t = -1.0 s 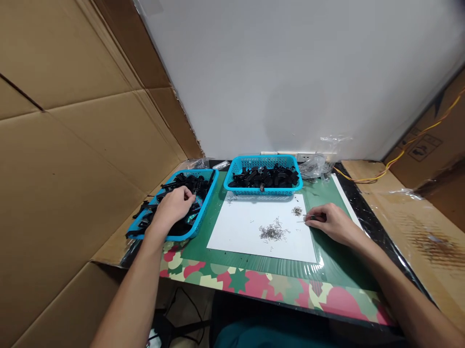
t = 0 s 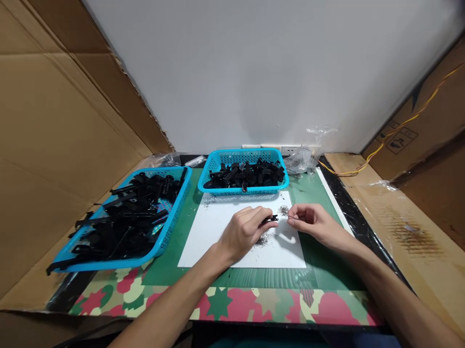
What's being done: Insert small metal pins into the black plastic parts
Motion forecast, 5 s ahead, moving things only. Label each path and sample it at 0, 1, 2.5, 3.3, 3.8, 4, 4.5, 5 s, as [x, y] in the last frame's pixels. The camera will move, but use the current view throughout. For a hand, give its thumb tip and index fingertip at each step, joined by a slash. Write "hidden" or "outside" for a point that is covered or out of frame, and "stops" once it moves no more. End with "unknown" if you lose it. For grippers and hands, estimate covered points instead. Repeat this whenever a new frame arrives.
black plastic part: [270, 219] [280, 222] [275, 232] [277, 231] [261, 208] [263, 205] [265, 204] [272, 208]
thin metal pick tool: [292, 217] [302, 210] [308, 206] [297, 209] [290, 217] [287, 228] [279, 231] [298, 208]
left hand: [277, 225]/[271, 222] [279, 230]/[287, 213] [282, 235]/[280, 236] [283, 235]/[281, 238] [267, 212]/[271, 206] [265, 211]/[270, 205] [267, 209]/[272, 204] [273, 217]/[277, 216]
right hand: [285, 222]/[292, 225] [288, 215]/[300, 223] [301, 202]/[293, 203] [283, 214]/[292, 218] [291, 214]/[287, 219] [287, 226]/[285, 230] [276, 233]/[273, 236] [283, 217]/[286, 219]

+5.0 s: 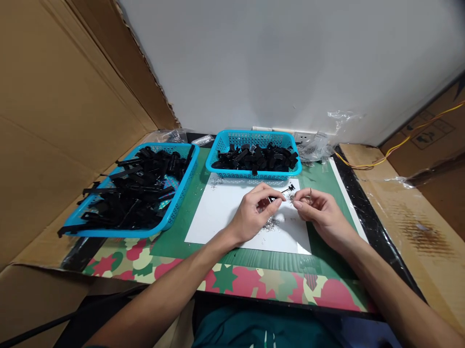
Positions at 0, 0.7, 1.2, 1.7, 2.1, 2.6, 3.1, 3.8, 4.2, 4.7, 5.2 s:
black plastic part: [282, 192] [284, 198] [281, 201] [285, 201] [288, 188] [282, 188] [285, 193] [289, 197] [286, 197] [290, 196] [288, 206]
thin metal pick tool: [310, 194] [306, 202] [308, 216] [307, 214] [311, 208] [311, 211] [316, 211] [312, 215] [313, 213] [312, 211] [307, 201]
left hand: [282, 201]/[286, 201] [288, 207]/[287, 207] [289, 209]/[282, 212] [287, 213]/[288, 214] [282, 204]/[290, 202] [285, 207]/[286, 208] [290, 209]/[280, 195] [295, 217]/[288, 190] [296, 218]/[286, 190] [295, 214]/[292, 192] [290, 207]/[293, 198]
right hand: [294, 202]/[295, 205] [289, 205]/[284, 206] [294, 214]/[283, 213] [293, 211]/[288, 214] [298, 207]/[293, 208] [295, 209]/[290, 209] [301, 205]/[298, 204] [296, 211]/[290, 213] [295, 210]/[289, 214] [293, 210]/[291, 210] [301, 208]/[291, 208]

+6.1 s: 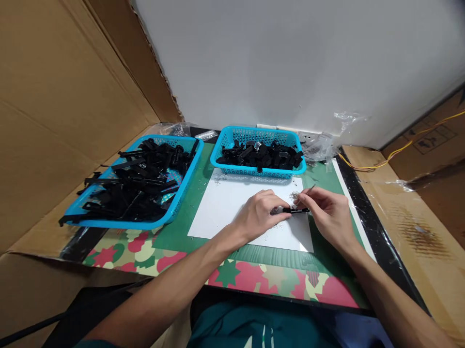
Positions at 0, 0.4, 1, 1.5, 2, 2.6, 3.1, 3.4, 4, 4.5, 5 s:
black plastic part: [289, 210] [287, 211] [286, 210] [285, 211] [297, 201] [299, 196] [299, 200] [301, 201] [295, 195] stops
thin metal pick tool: [308, 191] [303, 196] [305, 205] [302, 210] [314, 214] [302, 233] [296, 229] [295, 230] [301, 226] [302, 224] [301, 230]
left hand: [290, 216]/[290, 211] [291, 218]/[290, 215] [291, 218]/[290, 210] [290, 217]/[291, 211] [290, 210]/[292, 208] [285, 216]/[295, 215] [289, 217]/[292, 219] [288, 217]/[291, 220] [280, 210]/[291, 214] [283, 213]/[292, 216] [283, 212]/[293, 216]
right hand: [299, 195]/[298, 204] [295, 202]/[295, 208] [298, 206]/[294, 207] [294, 212]/[292, 214] [305, 206]/[301, 209] [302, 220]/[293, 213] [302, 220]/[293, 216] [304, 220]/[293, 220] [301, 216]/[296, 217] [301, 212]/[296, 214] [299, 214]/[296, 220]

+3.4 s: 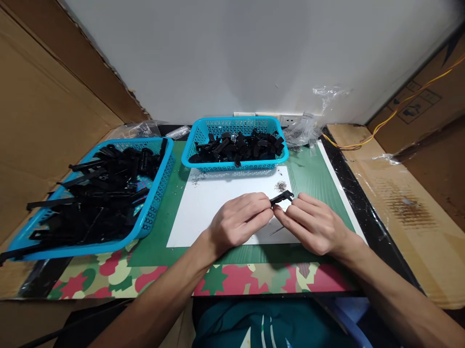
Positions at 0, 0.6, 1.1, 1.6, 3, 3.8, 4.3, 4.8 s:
black plastic part: [282, 197] [276, 191] [277, 193] [277, 192] [278, 200] [274, 202] [267, 202] [275, 189]
thin metal pick tool: [278, 230] [285, 224] [286, 221] [286, 227] [297, 199] [286, 184] [283, 187] [313, 174]
left hand: [270, 217]/[273, 219] [261, 209]/[273, 213] [265, 212]/[274, 215] [265, 212]/[275, 215] [271, 202]/[275, 199] [270, 206]/[275, 201] [268, 205]/[275, 202] [265, 193]/[269, 185]
right hand: [286, 218]/[276, 218] [285, 213]/[279, 215] [284, 208]/[279, 212] [282, 211]/[279, 217] [293, 196]/[277, 192] [276, 192]/[277, 191] [274, 197]/[274, 198] [304, 177]/[304, 167]

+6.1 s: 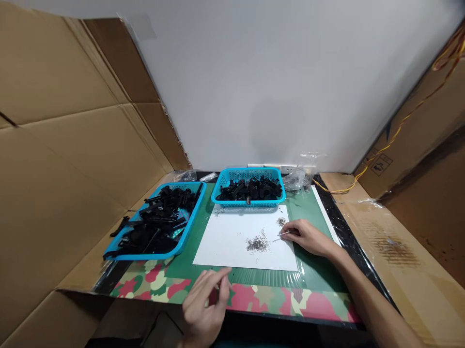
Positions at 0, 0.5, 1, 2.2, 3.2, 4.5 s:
thin metal pick tool: [281, 237] [278, 233] [280, 234] [281, 233] [289, 224] [294, 228]
right hand: [282, 233]/[281, 238] [282, 233]/[278, 235] [281, 238]/[281, 240] [281, 231]/[281, 234] [282, 224]/[284, 228] [282, 228]/[283, 234]

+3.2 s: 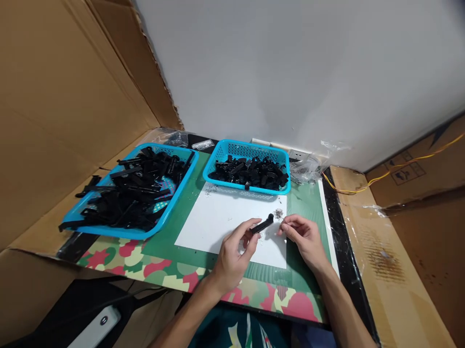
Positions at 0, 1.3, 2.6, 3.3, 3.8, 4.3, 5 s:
black plastic part: [262, 225] [269, 228] [280, 242] stops
thin metal pick tool: [289, 225] [293, 231] [297, 240] [296, 240] [296, 231] [302, 229] [299, 228]
left hand: [258, 235]/[261, 225] [280, 228]/[278, 237] [282, 256]/[283, 241] stops
right hand: [282, 225]/[282, 227] [281, 229]/[279, 233] [288, 240]/[291, 248] [286, 237]/[287, 246] [296, 229]/[292, 228] [293, 230]/[292, 235] [288, 229]/[287, 234]

